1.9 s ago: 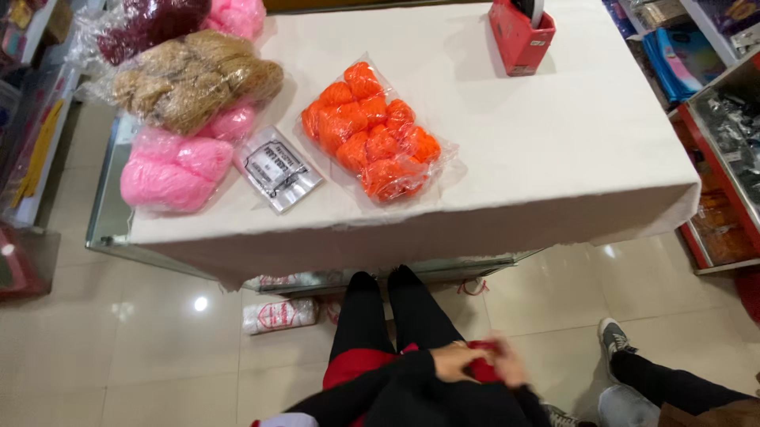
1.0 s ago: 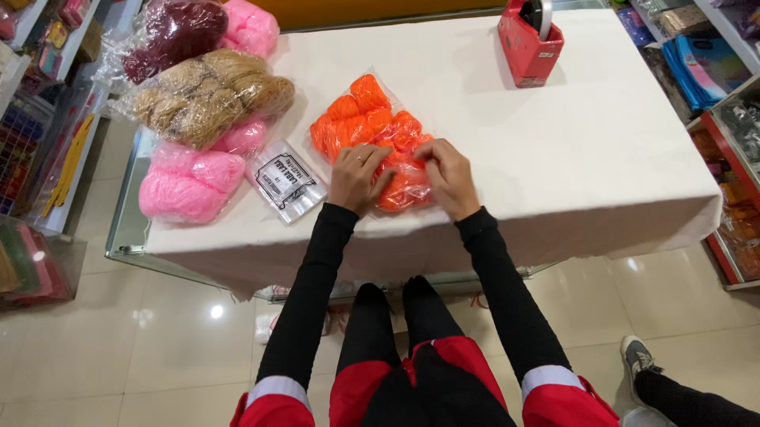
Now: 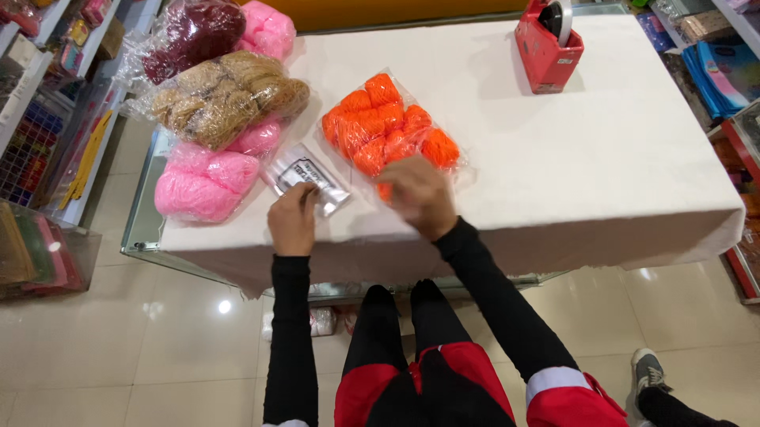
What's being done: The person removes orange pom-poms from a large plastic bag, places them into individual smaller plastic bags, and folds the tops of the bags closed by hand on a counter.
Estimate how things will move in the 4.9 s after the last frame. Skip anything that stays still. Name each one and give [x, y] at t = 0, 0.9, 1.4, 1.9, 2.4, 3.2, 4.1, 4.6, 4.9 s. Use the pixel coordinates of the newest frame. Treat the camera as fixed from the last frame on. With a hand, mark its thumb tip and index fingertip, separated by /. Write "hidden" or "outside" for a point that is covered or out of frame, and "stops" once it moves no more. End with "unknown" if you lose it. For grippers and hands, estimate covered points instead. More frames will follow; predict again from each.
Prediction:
labelled pack of small plastic bags: [306, 179] [322, 184] [321, 180] [320, 180] [311, 183] [311, 190] stops
small clear plastic bag: hidden hidden hidden [353, 199] [360, 203] [437, 209] [417, 187] [422, 195] [406, 197]
left hand: [317, 194]/[317, 191] [345, 215]/[342, 181] [346, 217]/[338, 174] [347, 213]/[336, 174] [343, 200]/[331, 175] [365, 177]/[349, 141] [408, 143]/[421, 129] [386, 151]/[393, 119] [389, 177]/[402, 156]
right hand: [382, 189]/[377, 180] [350, 200]/[349, 194] [355, 206]/[344, 193] [355, 215]/[355, 215] [371, 216]/[370, 219] [398, 138]/[400, 130] [417, 143]/[422, 134] [414, 154]/[416, 142] [410, 148]/[414, 151]

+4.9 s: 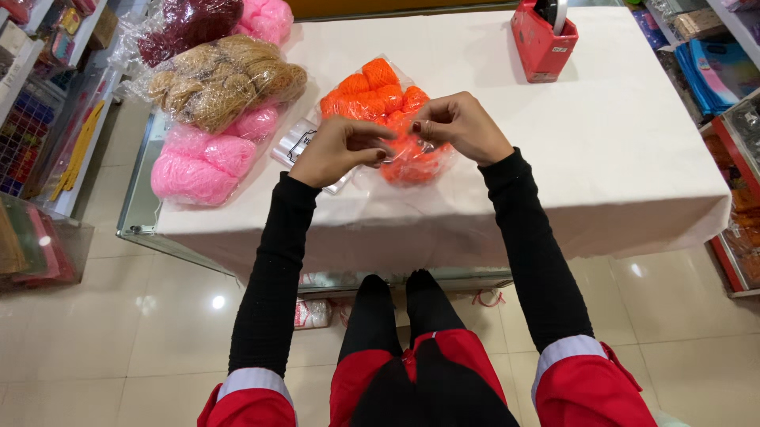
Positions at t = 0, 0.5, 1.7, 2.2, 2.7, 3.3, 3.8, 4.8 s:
small clear plastic bag: [401, 178] [397, 209] [325, 113] [376, 191] [390, 176] [382, 207] [386, 187] [370, 170]
orange yarn ball: hidden hidden [423, 160] [419, 163] [454, 121] [398, 159] [393, 129] [376, 142]
left hand: [385, 158]/[397, 137] [393, 146]/[384, 122] [293, 98]/[308, 59] [398, 169]/[368, 118] [396, 156]/[407, 108] [389, 164]/[409, 105] [379, 110]/[409, 96] [394, 84]/[409, 75]
right hand: [406, 129]/[409, 132] [384, 153]/[393, 115] [442, 139]/[435, 139] [410, 184]/[415, 150] [452, 129]/[432, 109] [385, 173]/[400, 147] [389, 137]/[403, 130] [382, 154]/[386, 153]

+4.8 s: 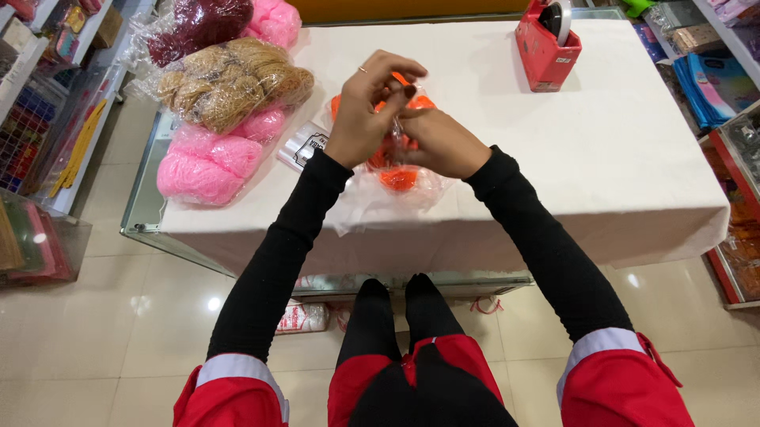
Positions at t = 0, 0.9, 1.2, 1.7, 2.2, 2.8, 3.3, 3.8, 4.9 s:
small clear plastic bag: [380, 172] [381, 109] [387, 106] [392, 105] [395, 119] [376, 81] [368, 83] [402, 92] [374, 90]
orange yarn ball: [387, 145] [384, 138] [388, 139] [399, 140] [392, 157] [394, 131] [395, 147] [392, 167] [393, 152]
left hand: [407, 88]/[423, 80] [384, 104]/[384, 98] [384, 87]/[379, 81] [419, 124]/[401, 92] [410, 144]/[410, 125] [400, 115]/[391, 83] [399, 106]/[390, 103] [422, 108]/[421, 84] [368, 129]/[375, 120]
right hand: [391, 157]/[395, 156] [402, 134]/[400, 134] [394, 129]/[400, 108] [396, 103]/[405, 109] [416, 90]/[405, 94] [394, 125]/[390, 103] [390, 147]/[392, 131] [375, 153]/[378, 153] [393, 127]/[395, 83]

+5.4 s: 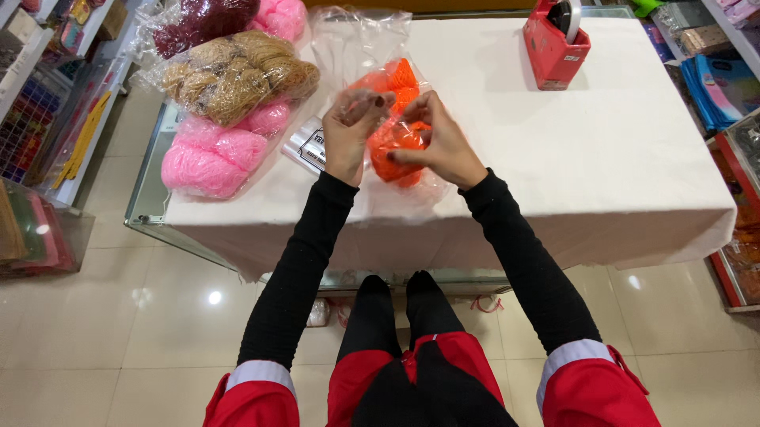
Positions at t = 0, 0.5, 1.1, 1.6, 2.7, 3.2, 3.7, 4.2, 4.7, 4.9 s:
small clear plastic bag: [370, 89] [355, 88] [421, 108] [406, 155] [417, 164] [402, 182] [403, 137] [412, 98] [377, 206] [376, 227]
orange yarn ball: [395, 151] [392, 142] [407, 184] [381, 196] [392, 214] [386, 211] [365, 201] [388, 169] [364, 141] [369, 142]
left hand: [385, 100]/[375, 93] [368, 88]/[363, 88] [434, 146]/[438, 152] [417, 168]/[414, 165] [417, 202]/[410, 203] [411, 201]/[402, 201] [387, 176]/[377, 193] [396, 171]/[397, 165] [394, 150]/[381, 145] [400, 154]/[395, 148]
right hand: [390, 156]/[409, 114] [405, 139]/[405, 117] [419, 76]/[421, 76] [419, 140]/[412, 140] [436, 127]/[430, 130] [399, 192]/[405, 159] [447, 97]/[446, 95] [384, 143]/[363, 148] [380, 246]/[363, 240] [380, 337]/[360, 316]

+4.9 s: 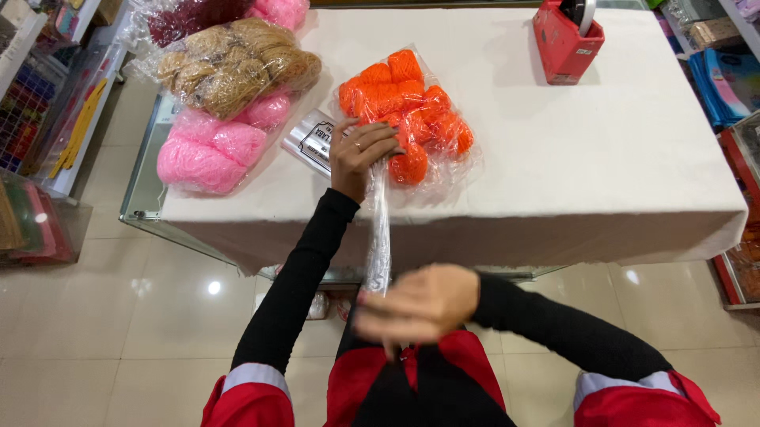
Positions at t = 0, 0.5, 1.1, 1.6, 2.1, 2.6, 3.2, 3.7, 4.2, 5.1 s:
small clear plastic bag: [379, 225] [377, 240] [397, 126] [415, 141] [380, 114] [369, 105] [374, 98] [400, 103] [398, 91] [392, 101]
orange yarn ball: [373, 136] [387, 169] [401, 201] [409, 209] [408, 183] [390, 177] [398, 167] [405, 177] [406, 163] [405, 169]
left hand: [404, 149]/[400, 142] [421, 174]/[405, 173] [419, 186]/[416, 187] [432, 201]/[425, 195] [404, 125]/[411, 117] [385, 126]/[382, 115] [395, 116]/[389, 106] [412, 100]/[402, 62] [415, 165]/[402, 123] [409, 167]/[411, 136]
right hand: [383, 342]/[362, 320] [392, 188]/[384, 184] [436, 90]/[410, 95] [390, 123]/[398, 124] [392, 138]/[397, 96] [407, 177]/[401, 154] [389, 167]/[390, 114] [395, 166]/[398, 157] [382, 143]/[385, 125] [403, 86]/[429, 52]

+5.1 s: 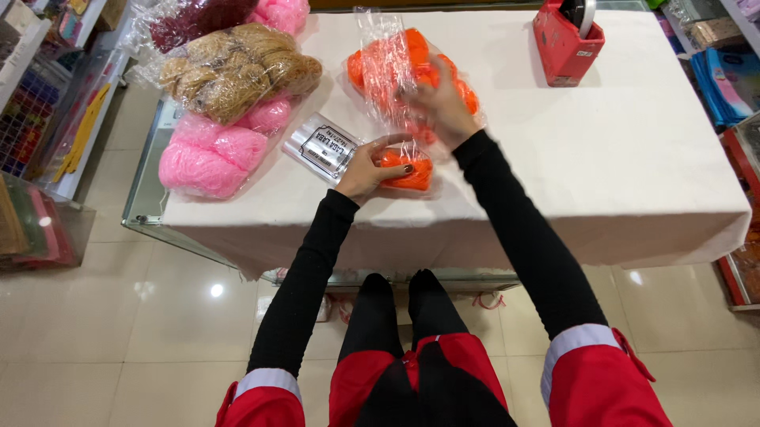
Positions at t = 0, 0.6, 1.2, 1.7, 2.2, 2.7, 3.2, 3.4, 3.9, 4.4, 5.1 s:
small clear plastic bag: [392, 104] [392, 101] [398, 94] [385, 94] [371, 97] [366, 90] [381, 94] [392, 94] [391, 97] [414, 120] [416, 113]
orange yarn ball: [406, 172] [404, 165] [404, 155] [404, 155] [405, 145] [402, 136] [406, 146] [412, 164] [411, 168] [413, 182] [416, 175]
left hand: [410, 169]/[412, 139] [413, 163]/[406, 133] [409, 143]/[403, 127] [398, 138]/[392, 118] [402, 144]/[385, 122] [401, 148]/[387, 118] [403, 153]/[399, 139] [420, 163]/[420, 143] [426, 160]/[418, 132] [425, 169]/[430, 169] [392, 122]/[394, 107]
right hand: [403, 89]/[429, 54] [404, 107]/[416, 86] [408, 125]/[407, 106] [406, 145]/[402, 114] [406, 149]/[403, 108] [409, 148]/[424, 109] [398, 158]/[394, 123] [385, 155]/[383, 123] [375, 144]/[378, 143] [393, 66]/[389, 69] [429, 92]/[427, 94]

